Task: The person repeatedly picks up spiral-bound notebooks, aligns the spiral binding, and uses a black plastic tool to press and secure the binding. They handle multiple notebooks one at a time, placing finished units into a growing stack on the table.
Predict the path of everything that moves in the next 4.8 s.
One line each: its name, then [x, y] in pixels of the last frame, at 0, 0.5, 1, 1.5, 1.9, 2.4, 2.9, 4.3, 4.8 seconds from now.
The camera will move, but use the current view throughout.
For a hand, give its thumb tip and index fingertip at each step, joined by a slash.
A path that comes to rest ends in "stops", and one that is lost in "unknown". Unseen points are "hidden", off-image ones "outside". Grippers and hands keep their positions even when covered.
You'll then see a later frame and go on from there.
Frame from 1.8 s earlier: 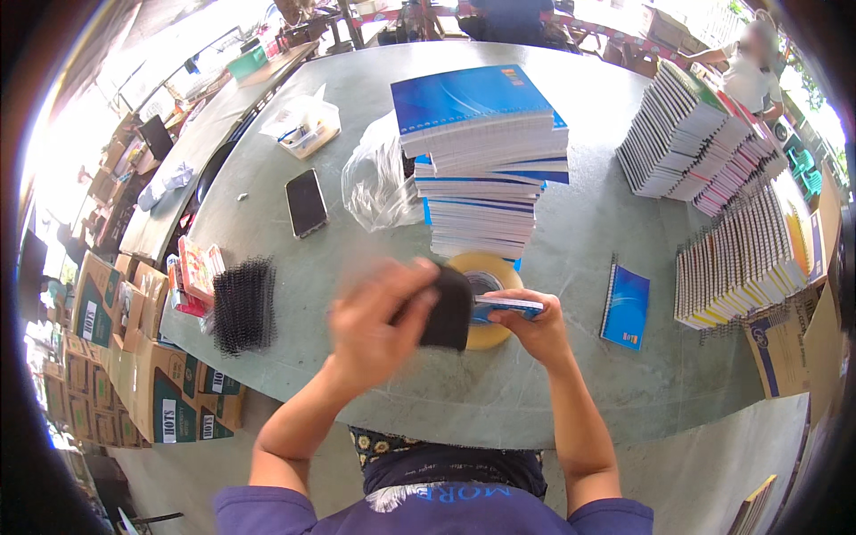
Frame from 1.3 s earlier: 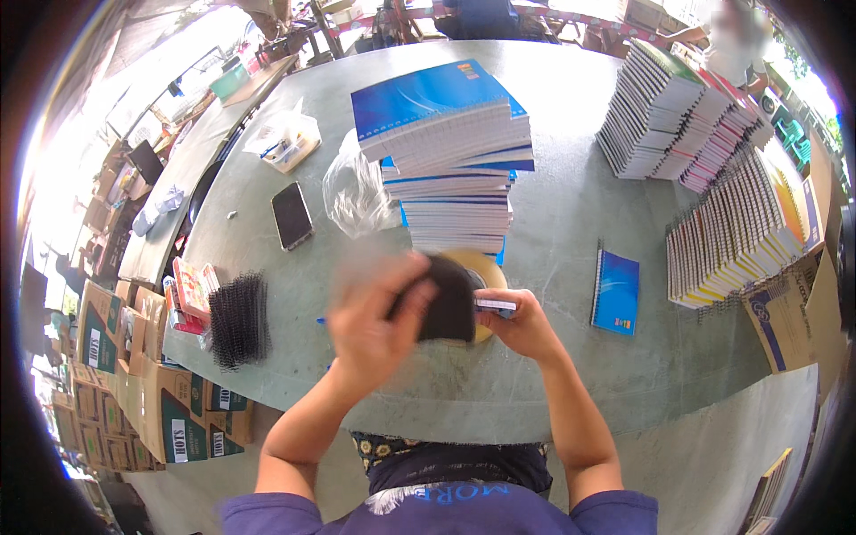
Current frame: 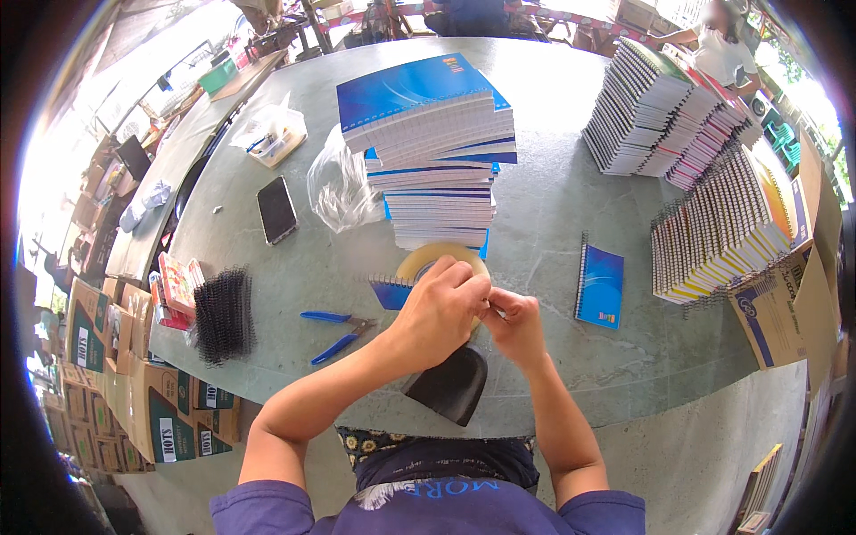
black plastic pressing tool: [451, 385] [451, 385] [451, 385] [451, 385] [451, 385] [451, 385] [451, 385] [457, 386] [369, 287]
blue notebook: [408, 294] [543, 276] [593, 286] stops
blue notebook: [412, 90] [412, 90] [412, 90] [412, 90] [403, 98] [445, 280] [434, 286] [432, 292] [460, 288]
black spiral coil: hidden hidden hidden hidden hidden hidden [387, 278] [360, 274] [428, 277]
left hand: [473, 306]/[485, 294] [537, 359]/[549, 323] [473, 335]/[480, 299] [445, 357]/[449, 332] [348, 324]/[343, 304] [255, 301]/[248, 297] [393, 302]/[387, 266] [439, 356]/[434, 332] [351, 278]/[350, 253]
right hand: [476, 305]/[469, 293] [549, 284]/[560, 264] [602, 295]/[618, 282] [432, 137]/[401, 108] [463, 125]/[439, 101] [445, 286]/[448, 264] [422, 273]/[422, 266] [414, 283]/[408, 262] [466, 298]/[462, 277]

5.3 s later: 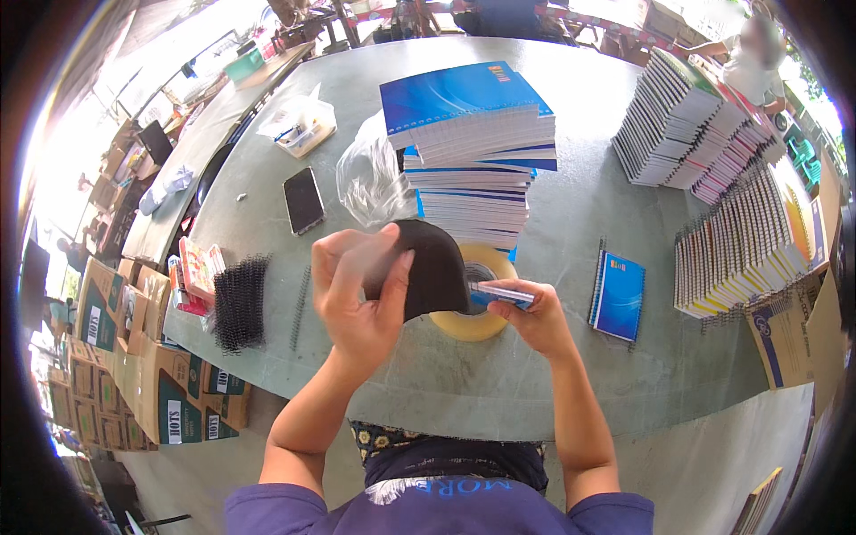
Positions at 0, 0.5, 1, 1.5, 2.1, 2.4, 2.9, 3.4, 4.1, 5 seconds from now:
black plastic pressing tool: [428, 272] [476, 305] [478, 383] stops
blue notebook: [498, 296] [511, 305] [468, 296] [435, 294] [435, 292] [429, 295] [425, 291] [488, 305] [617, 292] [597, 302]
black spiral coil: [476, 286] [470, 285] [464, 284] [423, 280] [422, 278] [419, 282] [413, 282] [507, 286] [598, 289] [588, 288]
left hand: [409, 262]/[398, 233] [455, 273]/[465, 247] [483, 349]/[489, 324] [518, 310]/[523, 288] [507, 310]/[523, 291] [503, 310]/[516, 295] [502, 312]/[511, 295] [520, 320]/[535, 297] [485, 325]/[497, 308] [321, 297]/[311, 285]
right hand: [488, 308]/[482, 286] [488, 313]/[475, 289] [492, 305]/[480, 283] [496, 308]/[490, 297] [502, 308]/[492, 304] [502, 309]/[491, 300] [498, 307]/[493, 299] [522, 322]/[513, 304] [595, 332]/[608, 308] [460, 147]/[449, 126]

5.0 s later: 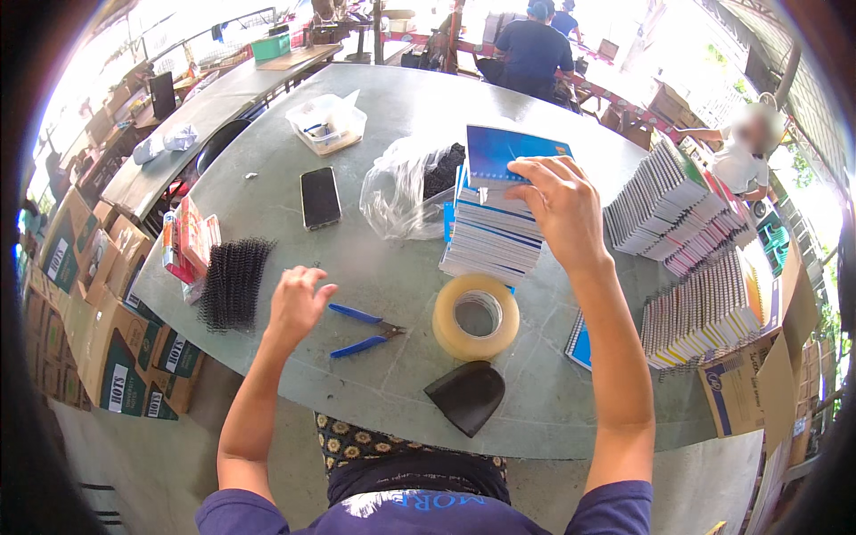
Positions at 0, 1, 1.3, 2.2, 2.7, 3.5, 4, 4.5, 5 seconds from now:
black plastic pressing tool: [467, 396] [467, 396] [467, 396] [467, 396] [467, 396] [456, 309] [462, 291] [489, 289] [490, 398]
blue notebook: [516, 154] [472, 318] [480, 312] [474, 314] [482, 310] [513, 310] [520, 316] [527, 317] [507, 315]
black spiral coil: [314, 267] [354, 342] [420, 289] [431, 299] [427, 290] [495, 297] [506, 306] [499, 304] [492, 302]
left hand: [331, 291]/[323, 277] [414, 330]/[435, 279] [421, 301]/[422, 275] [447, 300]/[438, 293] [435, 300]/[426, 289] [442, 317]/[461, 293] [459, 291]/[472, 266] [488, 284]/[486, 252] [491, 375]/[509, 356]
right hand: [518, 189]/[515, 170] [468, 312]/[473, 295] [488, 305]/[479, 293] [486, 314]/[468, 295] [464, 302]/[467, 289] [507, 322]/[505, 308] [507, 326]/[506, 311] [500, 331]/[495, 311] [506, 327]/[502, 307]

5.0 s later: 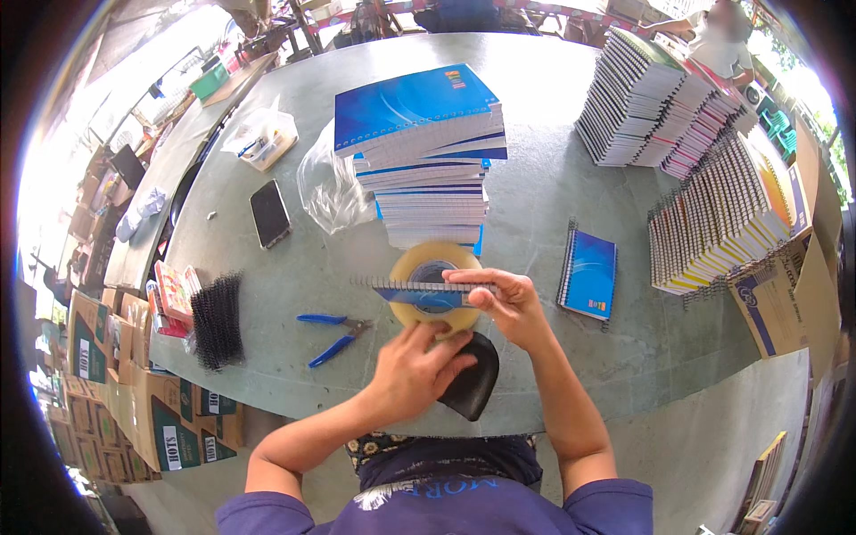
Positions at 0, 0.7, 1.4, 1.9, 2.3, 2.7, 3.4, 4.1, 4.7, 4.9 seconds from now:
blue notebook: [435, 296] [405, 292] [507, 278] [595, 274] [586, 279] stops
blue notebook: [416, 103] [416, 103] [416, 103] [416, 103] [416, 103] [416, 103] [443, 272] [432, 286] stops
black spiral coil: [417, 284] [393, 280] [515, 272] [575, 267] [566, 268] stops
left hand: [461, 356]/[472, 332] [493, 302]/[496, 285] [500, 337]/[509, 299] [464, 320]/[472, 288] [427, 330]/[434, 299] [384, 333]/[384, 312] [248, 289]/[245, 287] [397, 296]/[392, 291] [387, 278]/[398, 303] [390, 278]/[386, 275]
right hand: [465, 298]/[453, 276] [488, 295]/[483, 286] [518, 286]/[508, 280] [616, 272]/[627, 270] [619, 261]/[631, 250] [419, 147]/[400, 120] [463, 261]/[452, 251] [440, 280]/[429, 267] [437, 288]/[429, 278] [435, 287]/[429, 276]

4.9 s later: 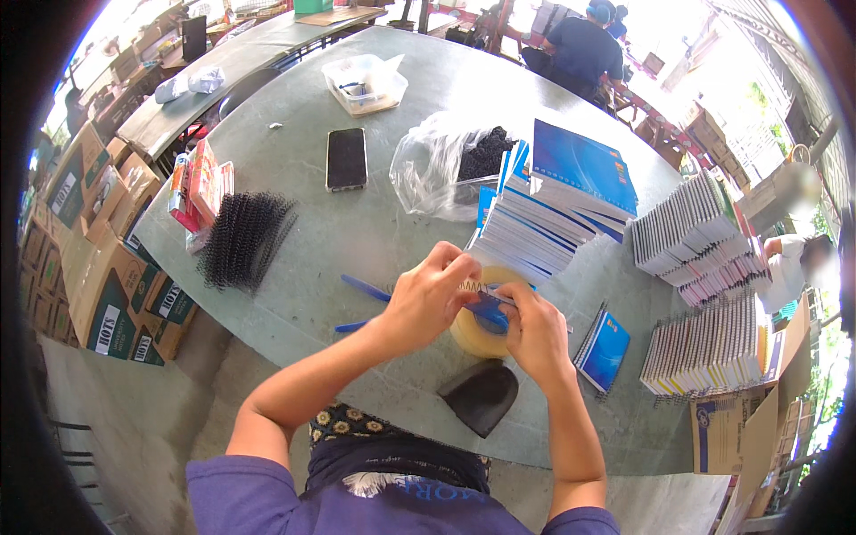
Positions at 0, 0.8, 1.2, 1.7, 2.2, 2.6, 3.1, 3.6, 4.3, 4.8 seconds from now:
black plastic pressing tool: [480, 396] [487, 400] [479, 312] [492, 329] [501, 308] [529, 336] [471, 392] stops
blue notebook: [498, 309] [509, 318] [516, 320] [525, 328] [527, 331] [532, 342] [532, 322] [478, 306] [604, 345] [610, 350]
black spiral coil: [468, 285] [441, 280] [500, 300] [512, 314] hidden hidden hidden [465, 287] [588, 337] [595, 337]
left hand: [476, 285]/[467, 279] [475, 394]/[493, 357] [461, 306]/[479, 285] [480, 311]/[505, 296] [498, 338]/[522, 328] [523, 317]/[550, 297] [531, 336]/[561, 317] [535, 339]/[550, 330] [518, 341]/[537, 335] [483, 348]/[497, 338]
right hand: [503, 309]/[501, 297] [525, 329]/[530, 315] [523, 324]/[526, 309] [522, 327]/[521, 313] [513, 334]/[513, 314] [508, 338]/[505, 316] [514, 336]/[516, 320] [520, 339]/[519, 326] [576, 375]/[583, 359] [625, 292]/[633, 273]

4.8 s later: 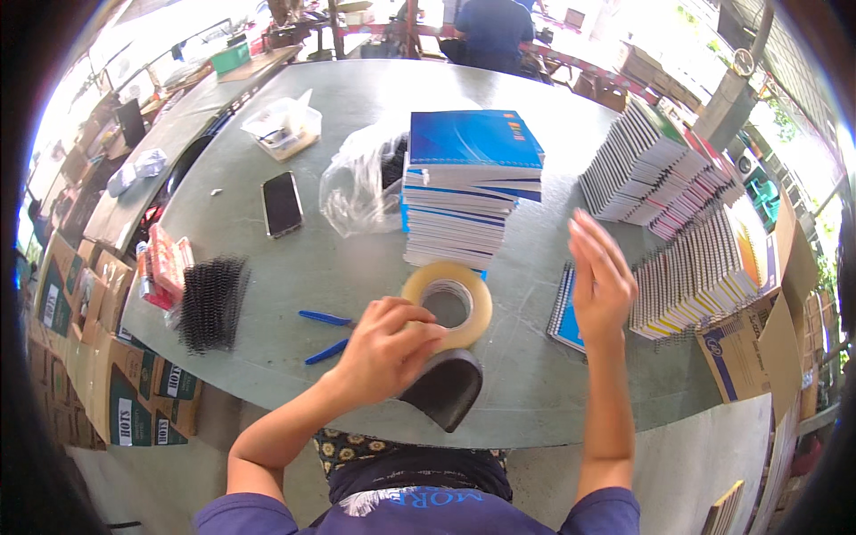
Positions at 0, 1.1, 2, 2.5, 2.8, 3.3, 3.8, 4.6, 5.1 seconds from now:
black plastic pressing tool: [445, 389] [445, 389] [445, 389] [445, 389] [445, 389] [390, 303] [392, 308] [438, 343] [467, 331]
blue notebook: [473, 139] [434, 299] [429, 305] [434, 302] [438, 301] [456, 301] [454, 316] [460, 306] [487, 319]
black spiral coil: hidden [381, 294] [394, 294] [403, 290] [395, 290] [422, 288] [424, 299] [419, 288] hidden
left hand: [433, 346]/[441, 333] [383, 305]/[382, 292] [391, 297]/[385, 301] [397, 304]/[386, 293] [389, 298]/[376, 286] [382, 297]/[382, 266] [379, 308]/[385, 287] [433, 324]/[450, 307] [456, 309]/[469, 286]
right hand: [565, 250]/[567, 228] [435, 289]/[427, 277] [434, 301]/[429, 290] [420, 295]/[423, 283] [423, 293]/[422, 278] [475, 300]/[471, 287] [465, 318]/[464, 306] [458, 320]/[460, 296] [463, 323]/[452, 304]

